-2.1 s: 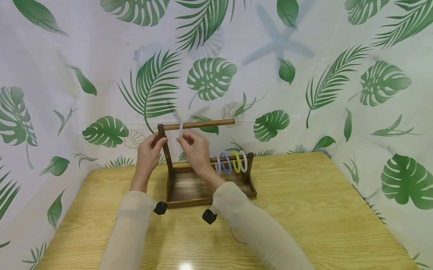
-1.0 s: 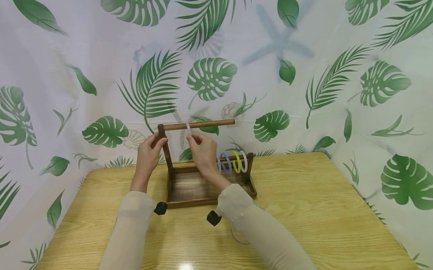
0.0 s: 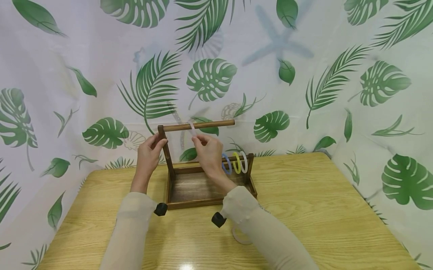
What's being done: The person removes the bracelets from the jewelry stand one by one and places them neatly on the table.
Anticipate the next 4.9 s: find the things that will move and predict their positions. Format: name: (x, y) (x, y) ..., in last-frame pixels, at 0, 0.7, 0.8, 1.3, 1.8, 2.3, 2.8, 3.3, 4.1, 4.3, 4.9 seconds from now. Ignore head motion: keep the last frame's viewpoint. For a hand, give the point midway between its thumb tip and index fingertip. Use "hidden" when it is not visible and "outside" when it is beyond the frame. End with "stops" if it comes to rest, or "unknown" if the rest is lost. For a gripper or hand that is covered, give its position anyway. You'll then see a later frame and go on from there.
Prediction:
translucent white bangle: (194, 131) (200, 130) (200, 130) (204, 130) (207, 130) (209, 130) (214, 130) (217, 130) (221, 129) (223, 130) (226, 129)
right hand: (201, 137) (206, 135) (207, 135) (210, 135) (213, 134) (216, 134) (220, 133) (222, 133) (227, 133) (228, 132) (231, 132)

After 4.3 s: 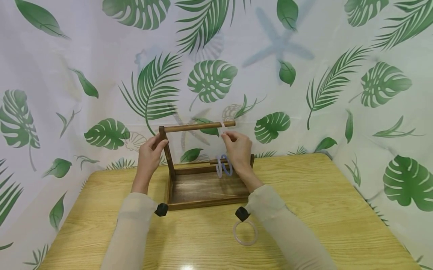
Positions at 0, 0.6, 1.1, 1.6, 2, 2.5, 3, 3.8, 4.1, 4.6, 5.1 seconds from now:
translucent white bangle: (223, 130) (227, 130) (230, 130) (234, 129) (236, 128) (241, 129) (250, 131) (261, 135) (263, 137) (267, 144) (270, 152)
right hand: (228, 133) (232, 133) (235, 132) (237, 132) (240, 131) (246, 131) (255, 132) (267, 137) (271, 141) (276, 146) (279, 154)

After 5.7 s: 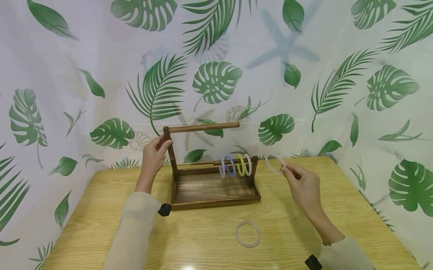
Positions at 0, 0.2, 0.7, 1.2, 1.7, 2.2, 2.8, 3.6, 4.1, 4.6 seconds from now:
translucent white bangle: (275, 164) (275, 167) (276, 176) (274, 184) (271, 197) (270, 209) (271, 218) (272, 223) (271, 227) (271, 228)
right hand: (283, 164) (284, 168) (284, 176) (282, 185) (279, 194) (278, 203) (279, 211) (280, 215) (279, 217) (280, 219)

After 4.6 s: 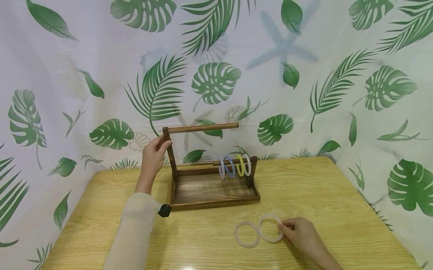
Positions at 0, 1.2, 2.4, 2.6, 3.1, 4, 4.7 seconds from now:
right hand: (280, 219) (279, 222) (281, 222) (282, 220) (283, 209) (284, 183) (282, 167)

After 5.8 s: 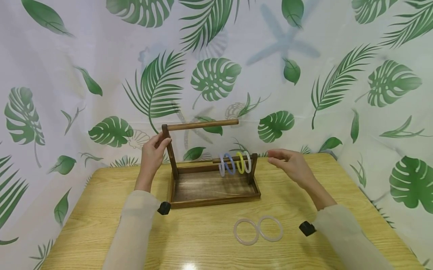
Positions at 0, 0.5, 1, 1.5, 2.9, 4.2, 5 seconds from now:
left hand: (180, 134) (180, 135) (180, 135) (180, 135) (177, 137) (214, 161) (228, 168)
right hand: (270, 154) (265, 154) (260, 153) stops

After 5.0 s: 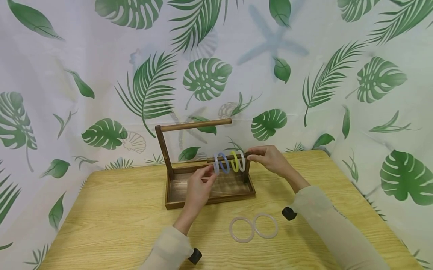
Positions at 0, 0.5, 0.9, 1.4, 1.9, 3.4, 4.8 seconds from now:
pale lavender bangle: (216, 165) (216, 165) (217, 165) (218, 164) (216, 164) (206, 166) (199, 172)
left hand: (222, 167) (225, 167) (226, 167) (228, 168) (225, 169) (214, 167) (204, 175)

